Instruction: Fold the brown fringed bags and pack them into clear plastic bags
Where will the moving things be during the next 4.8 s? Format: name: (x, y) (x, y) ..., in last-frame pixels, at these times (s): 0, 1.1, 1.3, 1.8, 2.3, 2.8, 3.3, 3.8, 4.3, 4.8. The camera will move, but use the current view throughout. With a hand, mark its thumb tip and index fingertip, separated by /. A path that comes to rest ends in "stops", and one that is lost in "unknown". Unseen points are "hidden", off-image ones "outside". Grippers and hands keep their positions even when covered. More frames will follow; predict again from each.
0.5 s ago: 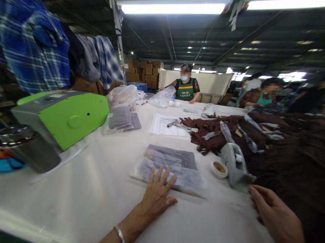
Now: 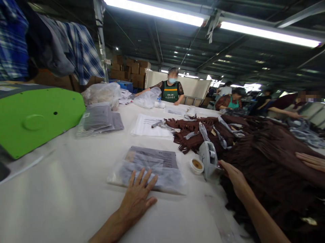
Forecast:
translucent plastic bag: (148, 175) (152, 175) (151, 178) (150, 179) (150, 176) (149, 176) (148, 176) (154, 180) (150, 177) (146, 176)
left hand: (153, 197)/(158, 177) (156, 201)/(158, 177) (159, 201)/(159, 178) (159, 201)/(160, 180) (153, 198)/(160, 180) (151, 196)/(157, 177) (151, 196)/(157, 177) (158, 199)/(156, 177) (159, 198)/(154, 177) (161, 199)/(156, 178)
right hand: (220, 163)/(218, 162) (205, 181)/(207, 184) (176, 174)/(179, 179) (159, 172)/(160, 173) (166, 155)/(163, 148) (215, 156)/(216, 159) (220, 173)/(223, 173) unknown

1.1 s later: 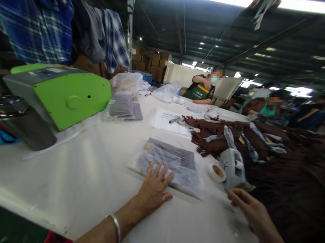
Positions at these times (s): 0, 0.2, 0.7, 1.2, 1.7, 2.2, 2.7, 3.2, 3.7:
grey wrapped flat package: (170, 165) (168, 166) (165, 166) (166, 163) (167, 165) (167, 165) (170, 168) (162, 166) (162, 163)
left hand: (170, 197)/(174, 175) (174, 198)/(174, 175) (173, 198)/(176, 177) (165, 193)/(175, 177) (164, 190)/(172, 174) (164, 190)/(172, 174) (173, 196)/(172, 174) (174, 195)/(170, 174) (175, 197)/(171, 174)
right hand: (228, 192)/(228, 196) (195, 177)/(198, 182) (174, 169)/(175, 170) (184, 154)/(182, 146) (240, 167)/(241, 171) (248, 188)/(249, 189) unknown

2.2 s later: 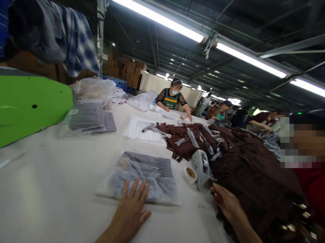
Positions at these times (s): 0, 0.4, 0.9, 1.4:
translucent plastic bag: (141, 185) (148, 190) (144, 187) (140, 185)
left hand: (143, 208)/(150, 186) (152, 212)/(150, 186) (153, 210)/(148, 187) (155, 211)/(150, 187)

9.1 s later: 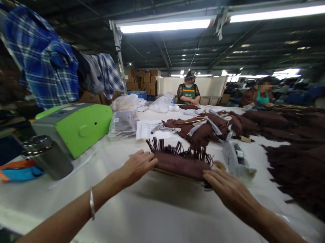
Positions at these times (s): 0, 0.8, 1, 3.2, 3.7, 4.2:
brown fringed bag: (179, 164) (169, 192) (171, 190) hidden hidden hidden
left hand: (151, 165)/(155, 166) (166, 205)/(166, 180) (165, 204)/(165, 183) unknown
right hand: (215, 183)/(203, 178) (179, 192)/(174, 174) (174, 197)/(170, 180) unknown

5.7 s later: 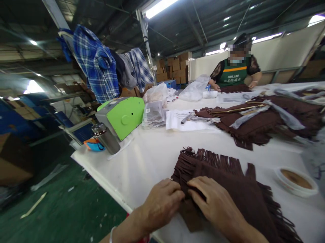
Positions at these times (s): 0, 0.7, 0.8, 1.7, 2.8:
brown fringed bag: (223, 192) (216, 190) (216, 191) (221, 191) (220, 191)
brown cardboard tag: (190, 216) (142, 167) (147, 164) (147, 164) hidden
left hand: (180, 197)/(182, 195) (146, 170)/(149, 168) (144, 170)/(141, 162) (189, 215)/(179, 184) (170, 171)/(173, 158)
right hand: (193, 190)/(187, 187) (184, 185)/(177, 187) (187, 184)/(179, 185) (196, 195)/(186, 187) (189, 202)/(185, 188)

